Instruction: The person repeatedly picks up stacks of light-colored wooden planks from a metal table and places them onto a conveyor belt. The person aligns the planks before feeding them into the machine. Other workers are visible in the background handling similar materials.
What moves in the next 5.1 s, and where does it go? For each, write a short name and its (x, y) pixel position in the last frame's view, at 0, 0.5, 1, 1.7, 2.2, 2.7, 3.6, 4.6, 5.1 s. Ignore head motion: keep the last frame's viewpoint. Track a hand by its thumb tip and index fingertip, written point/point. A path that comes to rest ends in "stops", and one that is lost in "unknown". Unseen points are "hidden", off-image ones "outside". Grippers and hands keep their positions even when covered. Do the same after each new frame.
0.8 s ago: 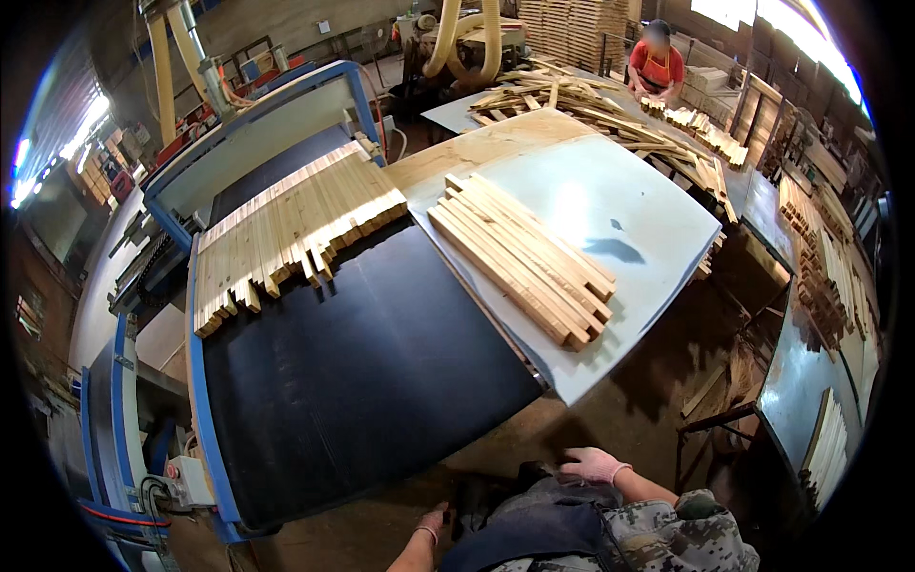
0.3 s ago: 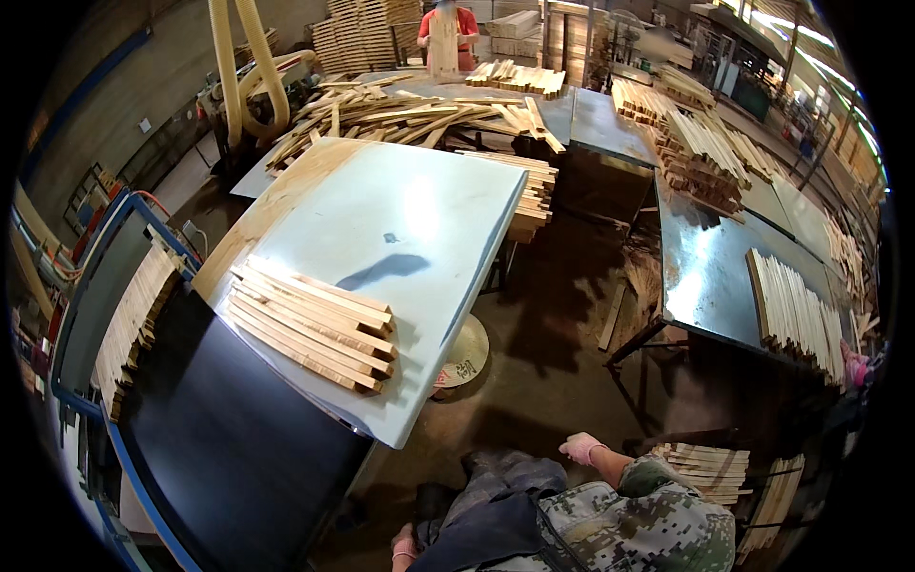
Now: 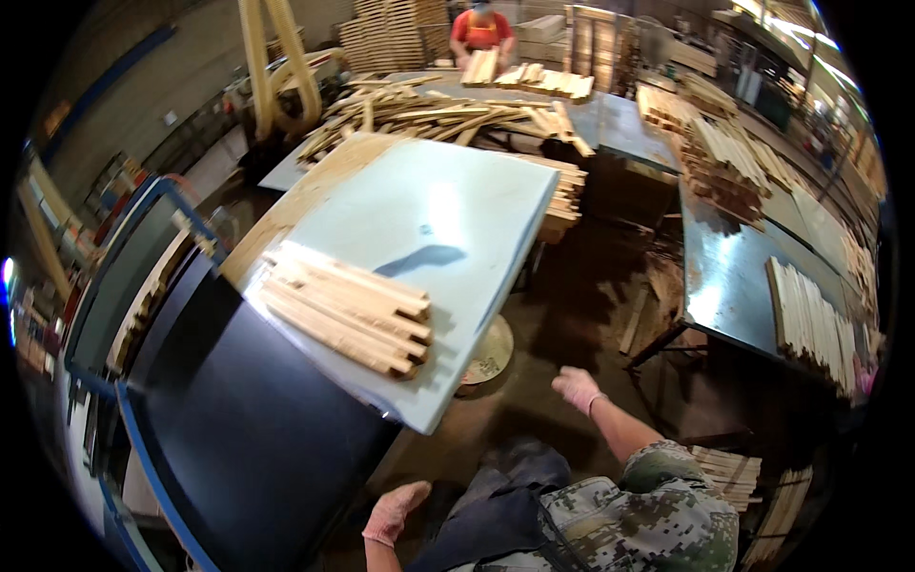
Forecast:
small bundle of light wooden planks: (345, 309) (345, 309) (331, 308) (212, 466) (182, 531) (163, 487) hidden hidden hidden
left hand: (413, 488)/(424, 487) (337, 468)/(356, 448) (353, 396)/(327, 380) (263, 503)/(243, 499) outside (235, 507)/(254, 506) (523, 405)/(519, 398) (598, 234)/(590, 241) (595, 184)/(585, 190)
right hand: (556, 385)/(559, 383) (421, 275)/(431, 246) (346, 271)/(371, 270) (247, 457)/(254, 444) (206, 524)/(211, 510) (303, 510)/(313, 515) (574, 465)/(572, 469) (613, 323)/(609, 327) (632, 229)/(632, 238)

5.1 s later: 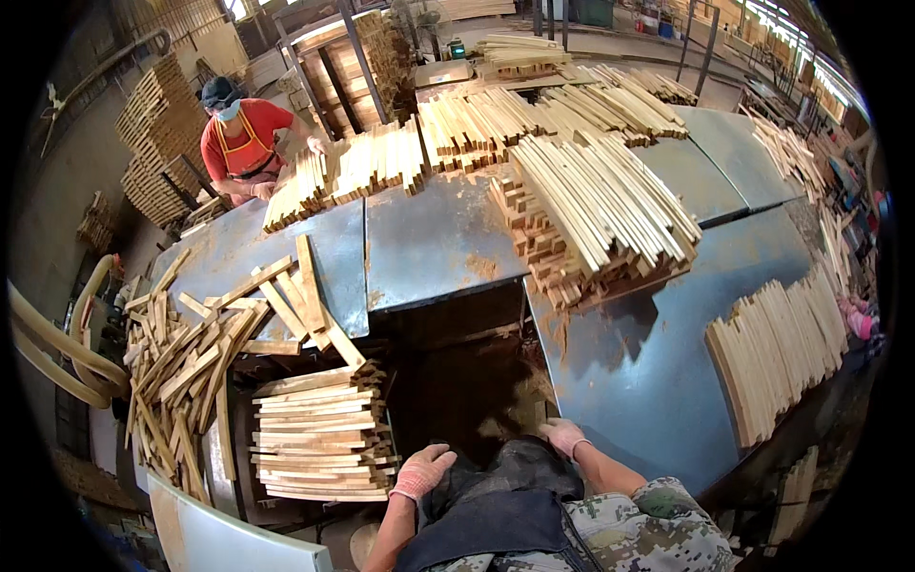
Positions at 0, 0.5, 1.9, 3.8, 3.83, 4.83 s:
wide batch of light wooden planks: (376, 159) (376, 159) (374, 145) (429, 189) (429, 189) (405, 255)
short wooden plank: hidden (350, 149) (350, 149) (513, 194) (528, 188) (600, 193)
left hand: (454, 454)/(444, 447) (425, 347)/(428, 349) (366, 194)/(340, 205) (491, 244)/(492, 227) (501, 244)/(504, 225) (349, 282)/(333, 287)
right hand: (543, 427)/(546, 424) (475, 346)/(482, 346) (421, 188)/(434, 166) (484, 224)/(495, 225) (501, 219)/(510, 222) (506, 234)/(515, 219)

